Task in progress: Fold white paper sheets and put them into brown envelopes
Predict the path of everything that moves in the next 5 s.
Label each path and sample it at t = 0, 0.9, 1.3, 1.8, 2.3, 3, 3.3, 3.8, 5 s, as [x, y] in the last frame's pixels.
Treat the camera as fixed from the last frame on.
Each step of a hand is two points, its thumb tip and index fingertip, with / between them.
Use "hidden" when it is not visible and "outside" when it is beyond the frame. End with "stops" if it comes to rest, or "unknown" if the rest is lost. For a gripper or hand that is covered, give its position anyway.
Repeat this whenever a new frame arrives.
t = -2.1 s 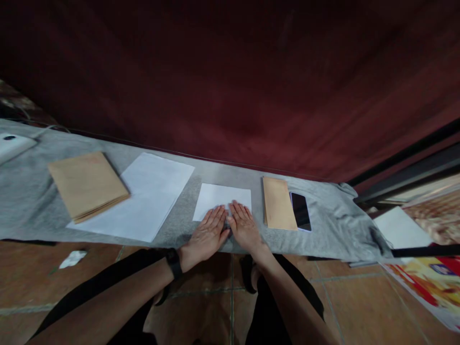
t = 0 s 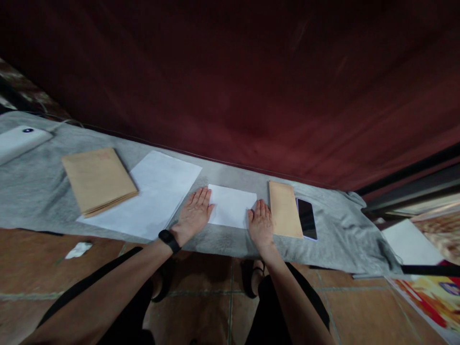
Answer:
folded white paper sheet: [230, 207] [231, 206] [236, 199] [224, 206] [223, 212] [222, 216] [223, 212] [223, 212] [241, 193]
left hand: [212, 206]/[209, 191] [211, 205]/[210, 191] [213, 198]/[209, 185] [206, 181]/[209, 174] [241, 222]/[247, 212] [219, 204]/[220, 191] [219, 233]/[229, 214] [205, 238]/[220, 231] [214, 196]/[209, 180]
right hand: [251, 212]/[258, 202] [253, 215]/[256, 210] [264, 203]/[260, 205] [240, 229]/[228, 225] [228, 245]/[219, 234] [232, 244]/[225, 230] [238, 240]/[227, 227] [242, 235]/[231, 227] [259, 208]/[252, 209]

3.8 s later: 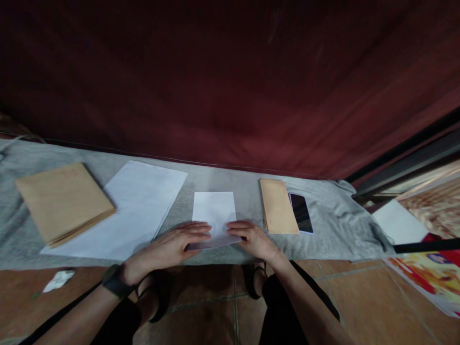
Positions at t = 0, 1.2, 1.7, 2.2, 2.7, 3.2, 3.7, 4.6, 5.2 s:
folded white paper sheet: [214, 218] [230, 197] [224, 204] [217, 211] stops
left hand: [196, 250]/[213, 239] [200, 204]/[194, 187] [199, 203]/[196, 187] [194, 203]/[194, 184] [203, 205]/[205, 191] [229, 249]/[222, 221] [225, 249]/[215, 222] [215, 232]/[215, 214] [216, 227]/[217, 210]
right hand: [237, 240]/[224, 234] [250, 211]/[244, 213] [244, 215]/[245, 218] [242, 225]/[246, 210] [237, 223]/[235, 208] [217, 247]/[214, 225] [225, 237]/[228, 218] [231, 228]/[234, 213] [222, 223]/[229, 209]

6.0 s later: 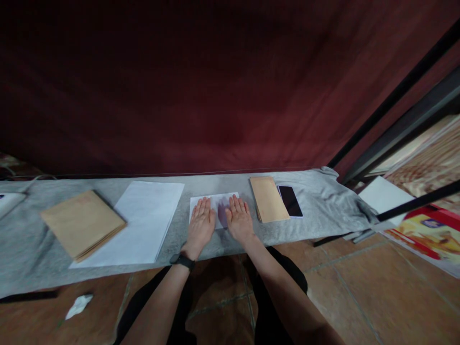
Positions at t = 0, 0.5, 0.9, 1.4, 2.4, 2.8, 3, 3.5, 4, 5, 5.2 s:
left hand: [212, 214]/[210, 202] [221, 210]/[213, 202] [210, 209]/[197, 204] [216, 202]/[215, 196] [212, 205]/[201, 199] [209, 205]/[199, 199] [219, 209]/[221, 201] [220, 212]/[221, 203] [216, 209]/[213, 200] [204, 215]/[196, 204] [203, 216]/[195, 204]
right hand: [227, 211]/[230, 200] [221, 213]/[221, 202] [230, 209]/[235, 200] [221, 205]/[219, 197] [228, 204]/[234, 195] [233, 205]/[238, 195] [224, 214]/[224, 202] [215, 231]/[214, 218] [220, 222]/[221, 208] [239, 215]/[242, 204] [241, 214]/[242, 207]

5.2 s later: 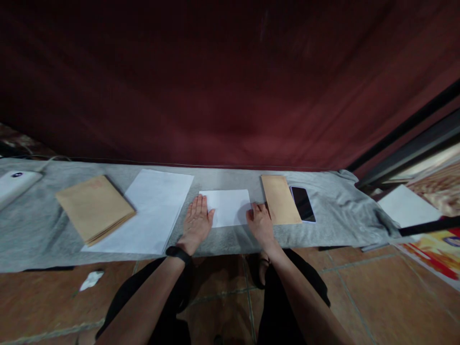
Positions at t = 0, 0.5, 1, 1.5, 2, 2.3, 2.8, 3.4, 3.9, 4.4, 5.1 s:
folded white paper sheet: [224, 208] [228, 201] [220, 186] [221, 198] [219, 207] stops
left hand: [212, 211]/[204, 198] [226, 215]/[217, 196] [217, 198]/[223, 195] [232, 211]/[236, 218] [230, 223]/[230, 209] [228, 224]/[223, 208] [216, 225]/[220, 208] [210, 225]/[203, 210] [204, 227]/[193, 213] [227, 208]/[226, 198] [221, 208]/[209, 197]
right hand: [250, 213]/[251, 205] [249, 203]/[249, 206] [251, 195]/[243, 198] [242, 206]/[240, 203] [243, 210]/[241, 204] [243, 208]/[245, 196] [219, 223]/[219, 209] [228, 227]/[237, 210] [238, 226]/[249, 211] [227, 212]/[225, 200] [230, 209]/[234, 197]

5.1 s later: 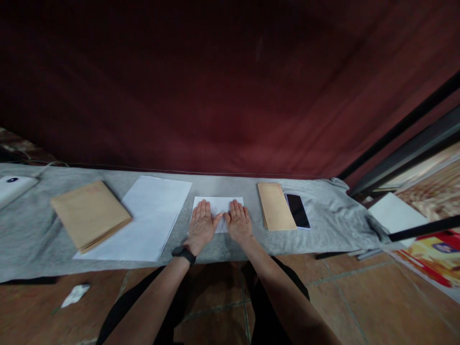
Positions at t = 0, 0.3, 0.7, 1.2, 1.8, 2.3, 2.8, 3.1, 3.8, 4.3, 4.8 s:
left hand: [218, 214]/[207, 204] [212, 214]/[199, 205] [216, 208]/[217, 197] unknown
right hand: [227, 215]/[232, 203] [234, 214]/[239, 204] [225, 209]/[225, 199] [223, 211]/[222, 200] [233, 208]/[237, 198] [239, 208]/[244, 198] [222, 214]/[219, 203] [224, 210]/[222, 200] [234, 210]/[240, 198] [242, 211]/[246, 200] [244, 214]/[247, 206]

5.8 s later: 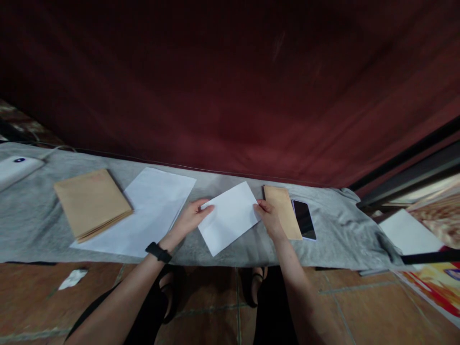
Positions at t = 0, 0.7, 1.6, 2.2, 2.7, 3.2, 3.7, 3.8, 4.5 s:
folded white paper sheet: [229, 217] [218, 209] [222, 209] [221, 207] stops
left hand: [214, 208]/[213, 206] [207, 216]/[205, 214] [209, 216]/[209, 216] [208, 206]/[204, 216] [208, 208]/[205, 216] [208, 206]/[205, 212] [208, 207]/[204, 211] [208, 207]/[204, 211] [207, 207]/[202, 208]
right hand: [255, 205]/[252, 207] [240, 233]/[226, 221] [239, 218]/[239, 224] [237, 211]/[239, 215] [237, 206]/[241, 209] [237, 203]/[242, 204] [237, 203]/[240, 201] [232, 205]/[231, 201] [215, 230]/[219, 213]

